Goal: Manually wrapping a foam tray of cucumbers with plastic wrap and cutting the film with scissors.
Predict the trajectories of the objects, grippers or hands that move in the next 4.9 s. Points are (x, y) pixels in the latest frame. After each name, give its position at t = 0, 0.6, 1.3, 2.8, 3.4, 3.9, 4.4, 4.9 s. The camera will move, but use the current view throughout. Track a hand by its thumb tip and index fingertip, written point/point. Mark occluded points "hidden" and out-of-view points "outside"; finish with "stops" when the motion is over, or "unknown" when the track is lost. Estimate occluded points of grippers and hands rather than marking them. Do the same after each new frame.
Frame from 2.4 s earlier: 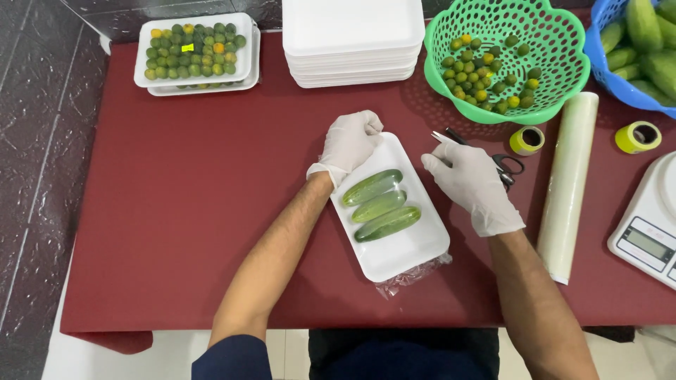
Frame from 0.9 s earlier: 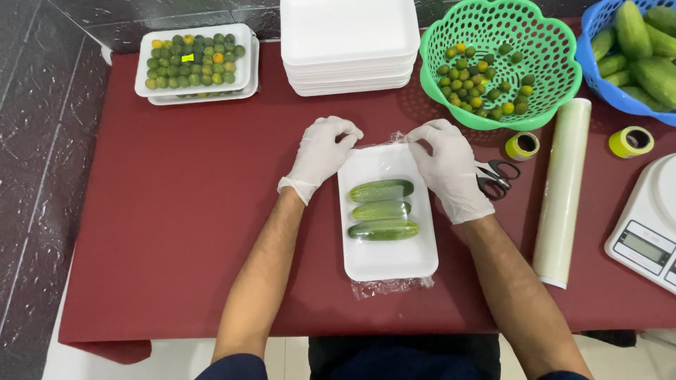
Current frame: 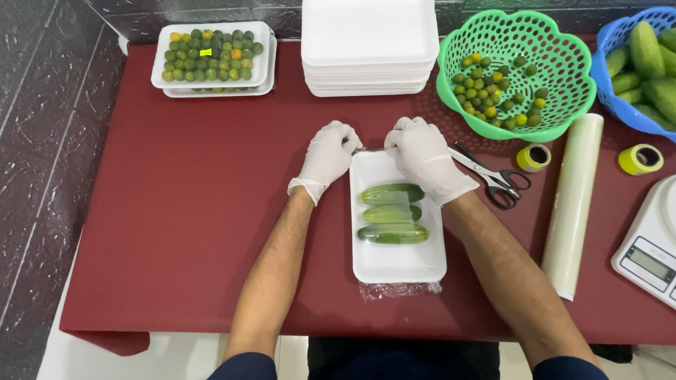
left hand: (354, 143)/(357, 150) (365, 146)/(374, 146) (364, 136)/(367, 144) (367, 134)/(369, 139) (366, 134)/(368, 135) (375, 143)/(380, 148) (371, 144)/(371, 147) (367, 137)/(366, 141)

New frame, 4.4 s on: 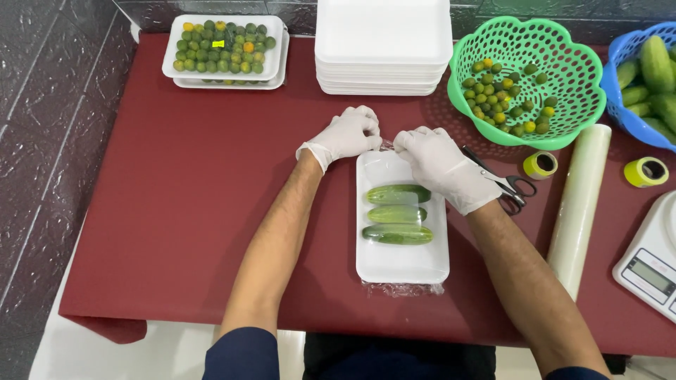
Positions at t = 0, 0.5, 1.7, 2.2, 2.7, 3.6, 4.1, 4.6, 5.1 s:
left hand: (379, 143)/(378, 146) (376, 136)/(374, 139) (375, 134)/(373, 144) (380, 133)/(371, 142) (381, 132)/(372, 138) (392, 134)/(389, 142) (385, 141)/(380, 138) (382, 141)/(387, 140) (387, 136)/(392, 140)
right hand: (408, 157)/(405, 157) (399, 157)/(399, 155) (411, 143)/(405, 144) (417, 142)/(413, 144) (422, 141)/(414, 140) (422, 142)/(420, 140) (423, 144)/(421, 140) (434, 152)/(427, 152) (437, 152)/(431, 151)

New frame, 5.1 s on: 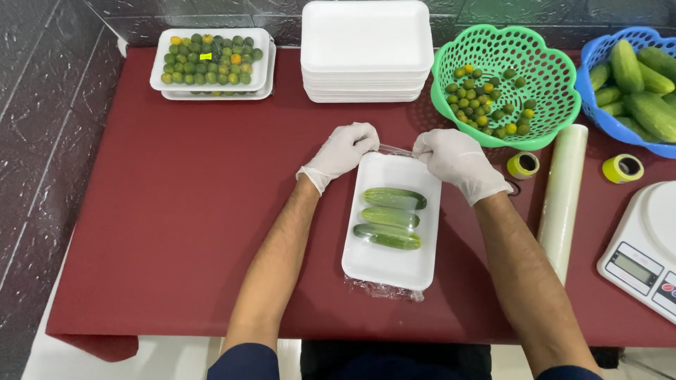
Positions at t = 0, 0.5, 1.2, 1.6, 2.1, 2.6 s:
left hand: (374, 143)/(379, 146) (365, 141)/(371, 146) (360, 141)/(365, 146) (357, 143)/(364, 144) (358, 140)/(363, 145) (356, 137)/(361, 142)
right hand: (423, 156)/(417, 156) (413, 155)/(411, 152) (413, 148)/(408, 144) stops

